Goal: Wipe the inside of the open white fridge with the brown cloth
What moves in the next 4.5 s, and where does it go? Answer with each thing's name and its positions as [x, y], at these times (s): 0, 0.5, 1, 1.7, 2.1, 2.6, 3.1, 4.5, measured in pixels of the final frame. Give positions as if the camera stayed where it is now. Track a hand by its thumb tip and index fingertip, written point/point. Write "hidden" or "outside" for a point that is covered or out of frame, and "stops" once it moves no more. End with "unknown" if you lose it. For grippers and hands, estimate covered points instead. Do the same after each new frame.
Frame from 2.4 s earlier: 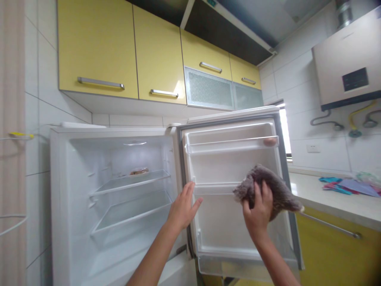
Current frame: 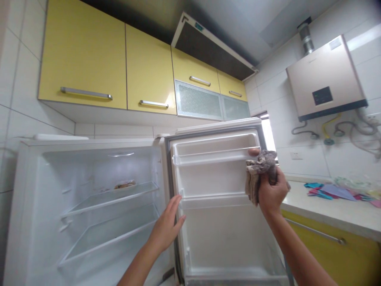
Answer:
brown cloth: [263, 175] [202, 159] [182, 160] [221, 161] [190, 161] [187, 152] [221, 152] [189, 148]
left hand: [182, 215]/[182, 197] [181, 216]/[182, 197] [183, 211]/[184, 195] [178, 169]/[180, 155] [177, 171]/[177, 156] [175, 173]/[176, 157] [175, 173]/[176, 156] [177, 198]/[176, 182]
right hand: [265, 171]/[273, 164] [194, 168]/[188, 157] [174, 168]/[170, 156] [213, 163]/[214, 160] [181, 159]/[183, 158] [184, 151]/[179, 148] [216, 147]/[211, 148] [181, 154]/[168, 151]

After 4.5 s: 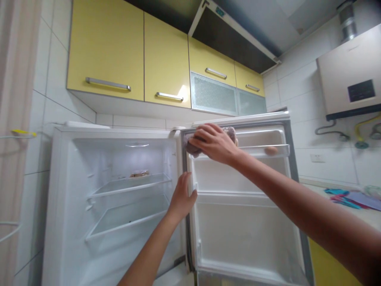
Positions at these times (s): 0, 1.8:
brown cloth: [210, 141] [196, 151]
left hand: [193, 190]/[191, 174] [200, 157]/[183, 148]
right hand: [201, 146]/[188, 142] [288, 140]/[278, 138]

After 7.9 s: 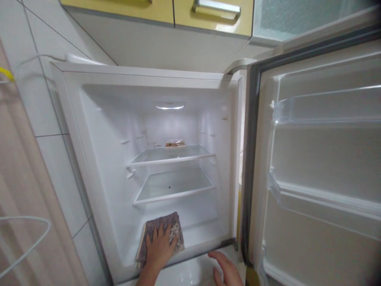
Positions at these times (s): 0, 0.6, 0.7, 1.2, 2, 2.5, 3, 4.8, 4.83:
brown cloth: [161, 237] [153, 236] [154, 237] [191, 227] [182, 229] [152, 239] [187, 233] [183, 231] [188, 229]
left hand: [176, 236]/[170, 225] [162, 237]/[160, 225] [165, 237]/[163, 226] [206, 230]/[199, 218] [192, 228]/[186, 219] [159, 243]/[159, 230] [199, 235]/[195, 223] [147, 277]/[153, 268] [147, 277]/[153, 268]
right hand: [213, 265]/[205, 251] [213, 218]/[211, 217] [214, 218]/[211, 217] [211, 217]/[208, 213] [216, 226]/[213, 219] [214, 230]/[211, 221] [207, 228]/[203, 219] [172, 230]/[174, 221] [178, 228]/[179, 219]

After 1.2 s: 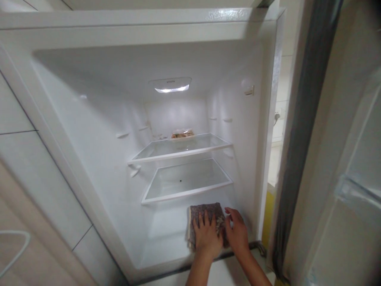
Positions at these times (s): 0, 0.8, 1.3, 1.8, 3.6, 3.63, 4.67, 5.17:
brown cloth: [206, 225] [196, 227] [166, 237] [202, 232] [198, 230] [203, 227] [220, 209] [212, 185]
left hand: [224, 229]/[215, 214] [208, 228]/[200, 216] [173, 242]/[172, 227] [216, 235]/[210, 220] [162, 282]/[168, 270] [162, 282]/[168, 270] [172, 262]/[172, 243] unknown
right hand: [229, 217]/[225, 211] [236, 227]/[231, 217] [233, 231]/[229, 219] [225, 229]/[220, 218] [186, 228]/[187, 218] [192, 226]/[192, 216] [208, 210]/[210, 200] [203, 189]/[204, 182]

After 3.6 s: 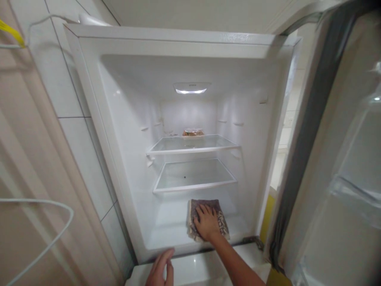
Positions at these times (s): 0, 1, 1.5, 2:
brown cloth: [207, 219] [222, 205] [214, 183] [217, 193]
left hand: [170, 261]/[174, 252] [176, 247]/[177, 231] unknown
right hand: [196, 217]/[197, 208] [211, 205]/[213, 196] [206, 186]/[208, 180] [206, 195]/[208, 189]

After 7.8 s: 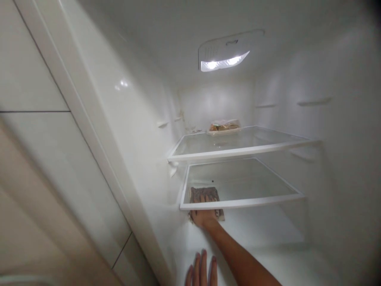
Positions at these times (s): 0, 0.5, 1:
brown cloth: [205, 203] [209, 245] [259, 249]
right hand: [191, 209]/[193, 198] [196, 273]/[190, 247] [248, 261]/[243, 240]

